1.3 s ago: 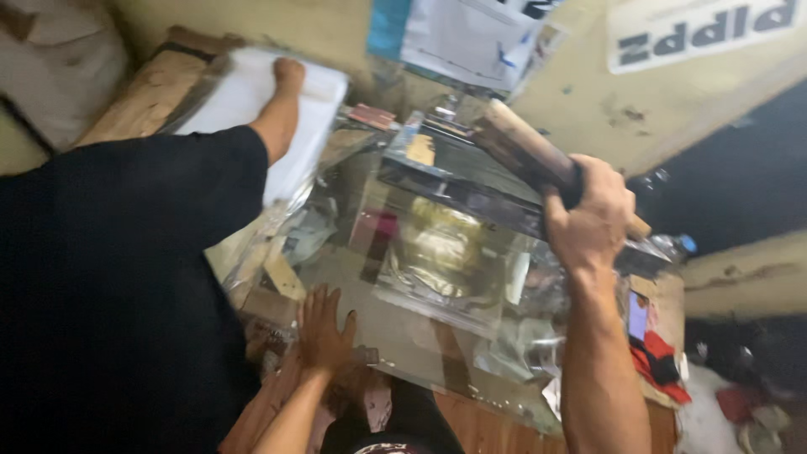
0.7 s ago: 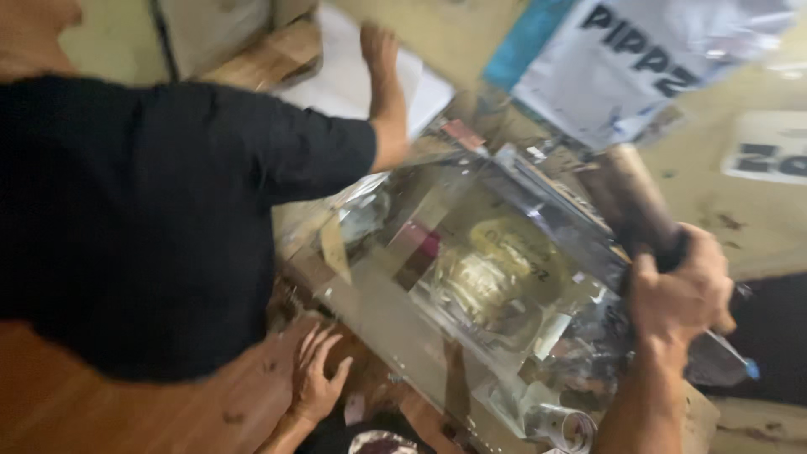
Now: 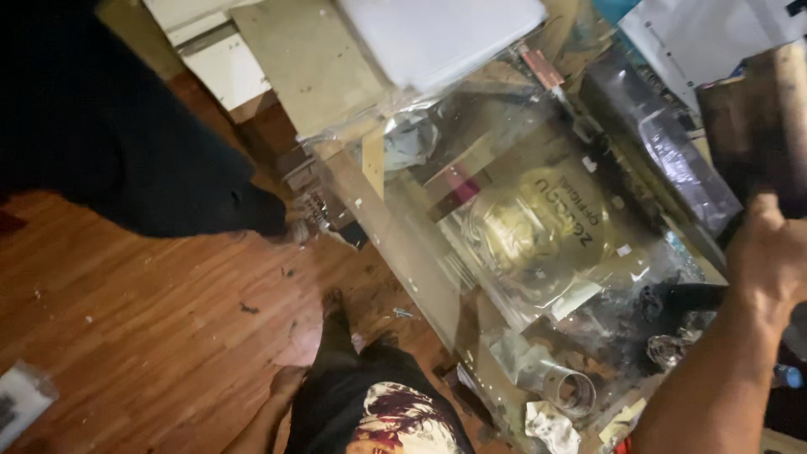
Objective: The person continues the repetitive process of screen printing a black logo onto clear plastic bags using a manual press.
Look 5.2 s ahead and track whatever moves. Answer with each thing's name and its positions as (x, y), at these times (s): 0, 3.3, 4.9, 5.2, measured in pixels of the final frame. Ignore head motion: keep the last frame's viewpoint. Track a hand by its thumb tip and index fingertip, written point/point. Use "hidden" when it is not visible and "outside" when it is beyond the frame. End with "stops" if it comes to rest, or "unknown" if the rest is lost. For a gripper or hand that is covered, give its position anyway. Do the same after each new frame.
left hand: (315, 368)/(312, 378) (270, 395)/(270, 392) stops

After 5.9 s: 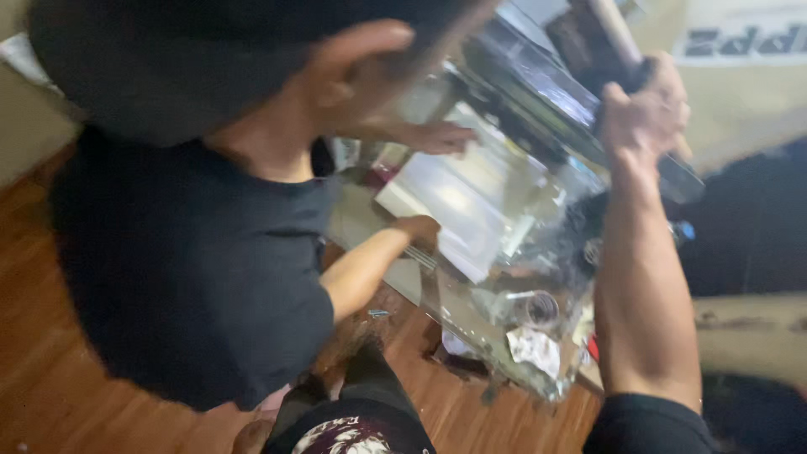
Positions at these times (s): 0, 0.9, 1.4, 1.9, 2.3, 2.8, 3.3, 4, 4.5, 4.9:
wooden squeegee: (618, 63) (666, 124) (671, 127) (683, 117) (693, 108) (699, 114) (687, 96) (670, 69) (667, 69) (666, 78)
hinged screen printing frame: (555, 88) (589, 114) (598, 115) (602, 104) (612, 103) (626, 105) (618, 92) (606, 74) (600, 74) (595, 84)
left hand: (282, 412)/(287, 414) (514, 254)/(531, 273) (490, 285)/(501, 286) (485, 273)/(496, 276) (482, 271)/(493, 274) (442, 267)/(453, 278) (401, 221)/(387, 214) (402, 229)/(404, 211) stops
right hand: (632, 103)/(654, 93) (629, 104)/(661, 96) (636, 106)/(660, 105) (641, 101)/(670, 106) (648, 93)/(673, 85) (658, 86)/(684, 73) unknown

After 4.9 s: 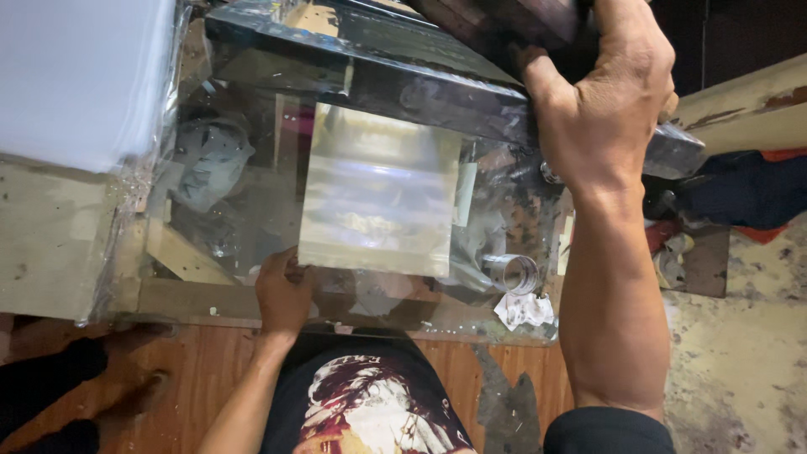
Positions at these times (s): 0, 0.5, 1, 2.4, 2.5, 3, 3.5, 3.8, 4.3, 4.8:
wooden squeegee: (542, 25) (519, 10) (515, 11) (445, 207) (442, 213) (414, 29) (404, 70) (405, 211) (403, 223) (406, 176)
hinged screen printing frame: (435, 69) (439, 54) (434, 55) (396, 123) (388, 127) (381, 158) (388, 151) (392, 145) (401, 144) (396, 150)
left hand: (311, 276)/(300, 256) (290, 179)/(280, 167) (309, 113)/(315, 107) (338, 290)/(335, 273) (333, 291)/(331, 277) (330, 293)/(322, 308) (330, 295)/(316, 314) (329, 290)/(314, 308) (338, 293)/(330, 290) (341, 297)/(336, 317)
right hand: (532, 62)/(573, 30) (533, 59)/(565, 7) (526, 65)/(560, 9) (461, 229)/(481, 208) (453, 235)/(469, 212) (421, 57)/(416, 23) (410, 94)/(405, 70) (406, 216)/(402, 200) (406, 249)/(397, 213) (408, 200)/(402, 166)

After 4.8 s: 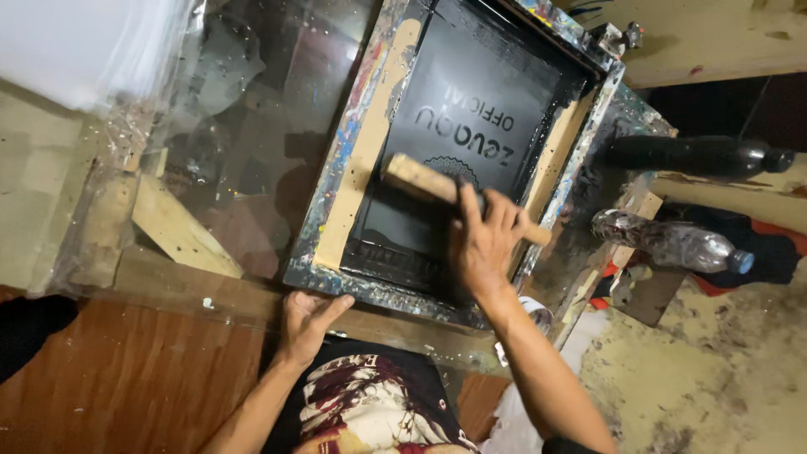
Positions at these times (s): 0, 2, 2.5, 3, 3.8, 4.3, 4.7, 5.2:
wooden squeegee: (464, 202) hidden outside (800, 228) (528, 181) (507, 97) (448, 265) (458, 228)
hinged screen printing frame: (456, 158) hidden (583, 175) (568, 196) (461, 165) (458, 170) (454, 157) (459, 163)
clear plastic bag: (433, 224) (433, 224) (429, 230) (341, 233) (66, 339) hidden hidden hidden
left hand: (352, 308)/(342, 329) (371, 264)/(351, 237) (367, 273)/(365, 252) (227, 243)/(225, 228) (359, 327)/(333, 321) (356, 320)/(323, 327) (342, 299)/(332, 286) (353, 299)/(348, 302)

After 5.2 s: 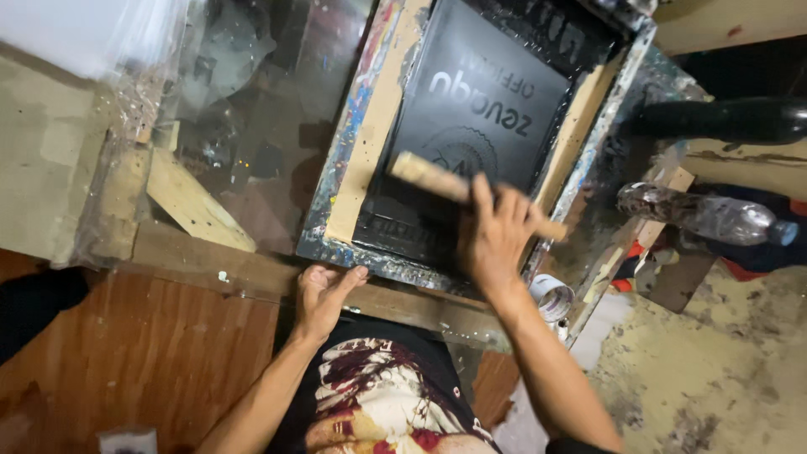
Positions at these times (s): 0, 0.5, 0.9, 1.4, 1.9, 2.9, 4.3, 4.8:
wooden squeegee: (475, 199) (543, 14) (540, 256) outside outside (712, 257) (469, 227) (465, 217)
hinged screen printing frame: (477, 132) (469, 128) (498, 136) (608, 73) (596, 89) (560, 137) (471, 128) (474, 129)
clear plastic bag: (477, 292) (477, 292) (477, 292) (477, 292) (477, 292) (293, 230) hidden hidden
left hand: (368, 274)/(363, 277) (366, 280)/(370, 290) (397, 331)/(356, 327) (362, 246)/(329, 203) (378, 237)/(371, 232) (169, 266)/(107, 261) (354, 283)/(343, 271) (366, 277)/(356, 272)
right hand: (468, 219)/(479, 181) (523, 63)/outside (564, 267)/(578, 232) outside/(801, 252) unknown

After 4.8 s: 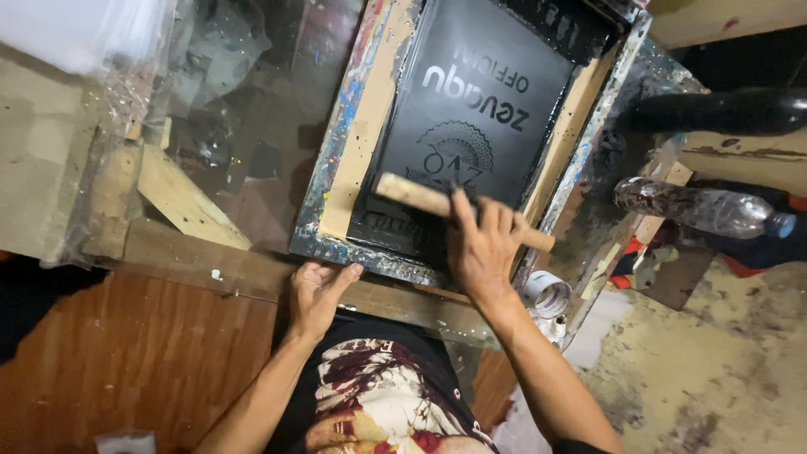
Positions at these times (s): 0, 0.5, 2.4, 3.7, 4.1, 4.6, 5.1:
wooden squeegee: (460, 214) (533, 14) outside (478, 235) (511, 91) (471, 186) (468, 191)
hinged screen printing frame: (469, 126) (467, 128) (592, 100) (477, 130) stops
clear plastic bag: hidden hidden (439, 187) (154, 200) (154, 200) hidden hidden
left hand: (361, 276)/(351, 271) (359, 279)/(360, 281) (358, 237)/(366, 214) (360, 303)/(334, 297) (360, 298)/(333, 297) (352, 274)/(346, 263) (352, 279)/(346, 274)
right hand: (455, 230)/(458, 196) (512, 56)/outside outside (478, 243)/(475, 216) (511, 106)/(517, 71) (477, 216)/(474, 174) (461, 218)/(464, 178)

